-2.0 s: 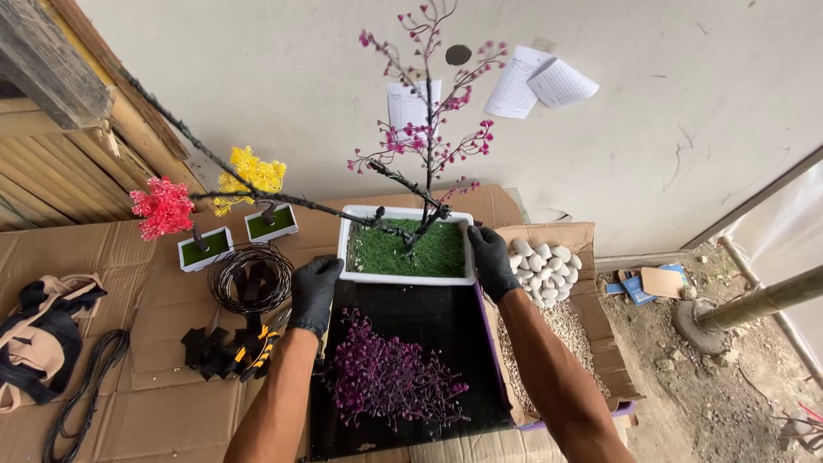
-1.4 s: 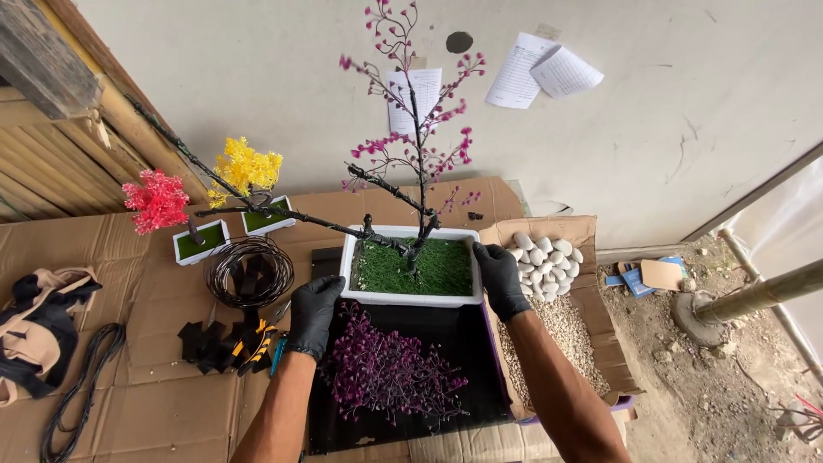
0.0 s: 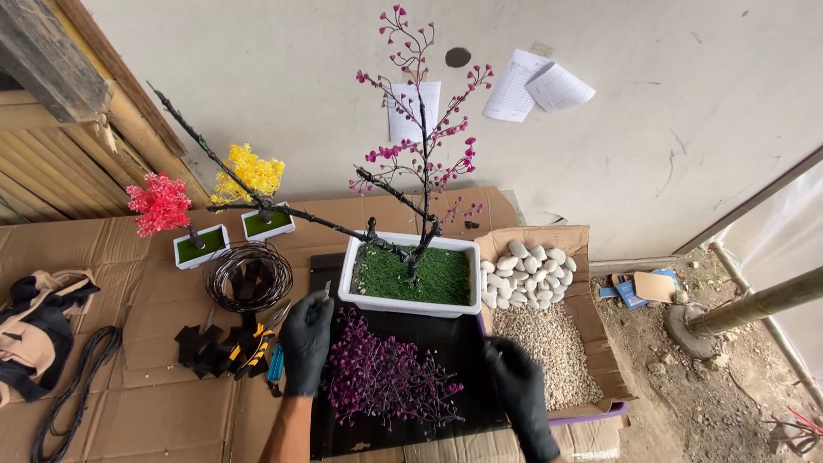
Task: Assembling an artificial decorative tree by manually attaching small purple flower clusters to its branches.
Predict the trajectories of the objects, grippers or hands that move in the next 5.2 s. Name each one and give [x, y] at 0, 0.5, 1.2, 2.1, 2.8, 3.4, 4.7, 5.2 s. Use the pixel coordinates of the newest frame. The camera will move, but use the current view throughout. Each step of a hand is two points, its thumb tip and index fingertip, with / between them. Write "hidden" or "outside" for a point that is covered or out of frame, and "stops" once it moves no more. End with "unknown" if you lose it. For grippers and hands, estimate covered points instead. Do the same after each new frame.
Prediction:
purple flower sprig: hidden hidden hidden [441, 342] [422, 366] [426, 337] [319, 269] [301, 144]
left hand: [330, 303]/[330, 295] [372, 380]/[360, 356] [401, 393]/[389, 362] [395, 392]/[387, 372] [387, 379]/[384, 368] [379, 377]/[379, 365] [356, 325]/[365, 325] [337, 190]/[336, 188]
right hand: [485, 352]/[485, 340] [441, 404]/[439, 370] [455, 394]/[446, 367] [469, 359]/[469, 352] [453, 372]/[453, 364] [424, 368]/[418, 357] [404, 305]/[400, 290] [412, 237]/[413, 219]

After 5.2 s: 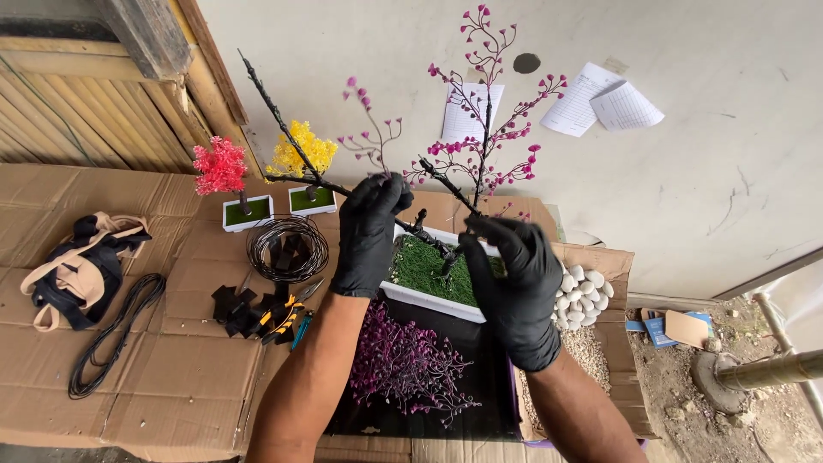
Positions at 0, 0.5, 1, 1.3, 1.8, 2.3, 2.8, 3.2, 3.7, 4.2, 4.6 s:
purple flower sprig: [370, 129] [367, 137] [405, 202] [439, 181] [450, 175] [460, 180] [482, 207] [475, 205] [474, 189] [473, 189] [486, 205]
left hand: [397, 179]/[395, 177] [401, 190]/[397, 180] [414, 214]/[406, 203] [429, 210]/[425, 201] [429, 211]/[425, 203] [426, 209]/[422, 205] [425, 213]/[425, 209] [427, 213]/[419, 207] [429, 215]/[421, 209] [424, 214]/[415, 202] [422, 214]/[417, 205]
right hand: [467, 235]/[473, 217] [466, 238]/[471, 223] [445, 253]/[445, 242] [442, 249]/[443, 238] [437, 234]/[438, 222] [435, 231]/[436, 218] [424, 210]/[430, 206] [414, 206]/[424, 208] [421, 206]/[425, 208] [421, 205]/[422, 207] [424, 206]/[428, 210]

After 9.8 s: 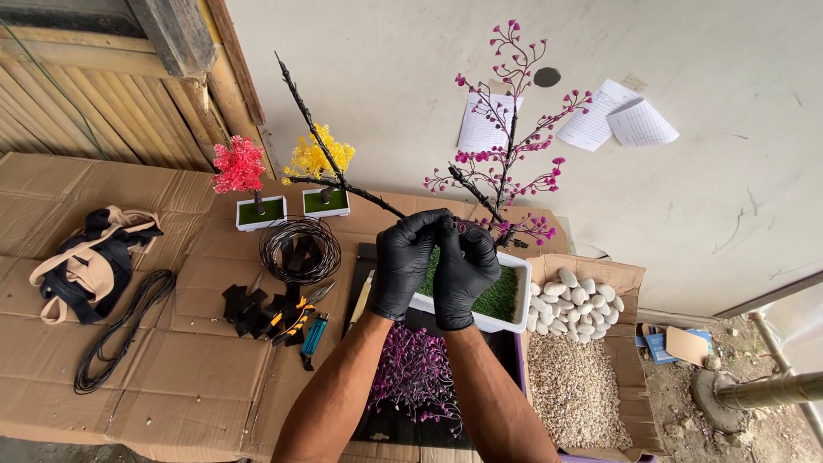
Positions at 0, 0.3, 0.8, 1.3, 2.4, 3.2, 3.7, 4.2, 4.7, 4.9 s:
purple flower sprig: [514, 228] [511, 220] [508, 221] [503, 233] [485, 248] [492, 240] [494, 238] [487, 251] stops
left hand: [445, 225]/[446, 209] [446, 221]/[445, 208] [446, 219]/[445, 211] [445, 222]/[445, 212] [453, 233]/[445, 212] [454, 222]/[450, 216] [455, 223]/[450, 217] [447, 245]/[432, 226] [405, 384]/[399, 355] [401, 388]/[402, 362]
right hand: [443, 213]/[453, 220] [442, 214]/[451, 220] [436, 213]/[447, 221] [439, 215]/[447, 220] [441, 298]/[446, 301] [473, 418]/[475, 416] [483, 424]/[490, 430] [478, 416]/[483, 398] [452, 403]/[462, 376] [458, 410]/[449, 381]

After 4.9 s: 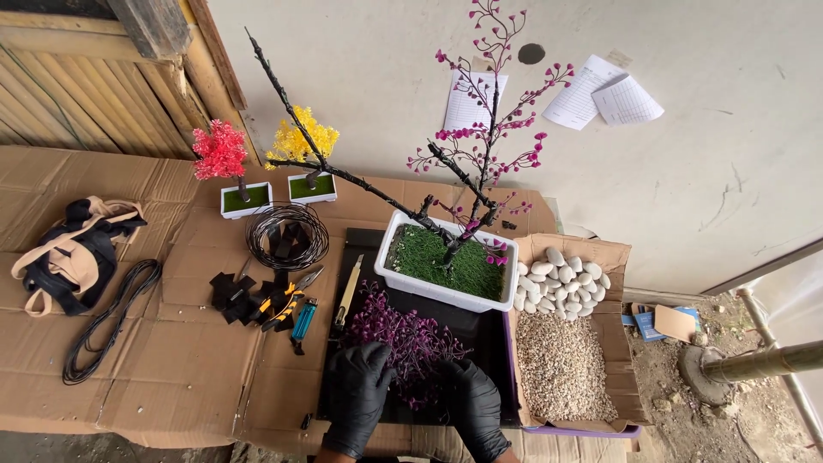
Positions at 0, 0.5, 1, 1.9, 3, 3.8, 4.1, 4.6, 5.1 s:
purple flower sprig: hidden hidden hidden [454, 343] [446, 307] [378, 265] [380, 259] [388, 278] [415, 256]
left hand: [390, 369]/[390, 344] [399, 360]/[394, 339] [418, 376]/[413, 337] [433, 371]/[429, 340] [436, 366]/[422, 330] [409, 295]/[411, 281] [412, 288]/[413, 277] [420, 306]/[425, 282] [421, 288]/[418, 274]
right hand: [448, 388]/[438, 361] [456, 374]/[452, 353] [448, 372]/[441, 350] [466, 355]/[471, 341] [461, 343]/[465, 331] [446, 315]/[447, 303] [434, 314]/[445, 301] [447, 289]/[437, 296] [420, 288]/[416, 296]

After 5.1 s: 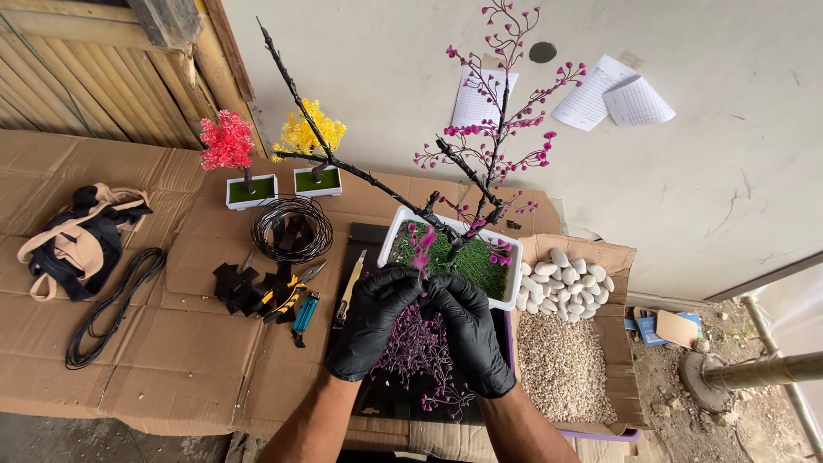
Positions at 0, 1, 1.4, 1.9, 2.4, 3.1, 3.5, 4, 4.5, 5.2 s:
purple flower sprig: [419, 251] [377, 245] [362, 195] [380, 174] [393, 165] [400, 164] [404, 166] [409, 168] [413, 173] [407, 177]
left hand: [424, 283]/[422, 269] [421, 268]/[416, 266] [412, 202]/[407, 199] [427, 190]/[421, 184] [425, 189]/[423, 187] [430, 193]/[427, 190] [435, 194]/[436, 190] [426, 194]/[427, 189] [427, 200]/[424, 194] [432, 204]/[425, 195]
right hand: [424, 283]/[419, 291] [418, 273]/[420, 274] [433, 242]/[441, 224] [430, 213]/[436, 199] [430, 212]/[435, 203] [428, 211]/[432, 203] stops

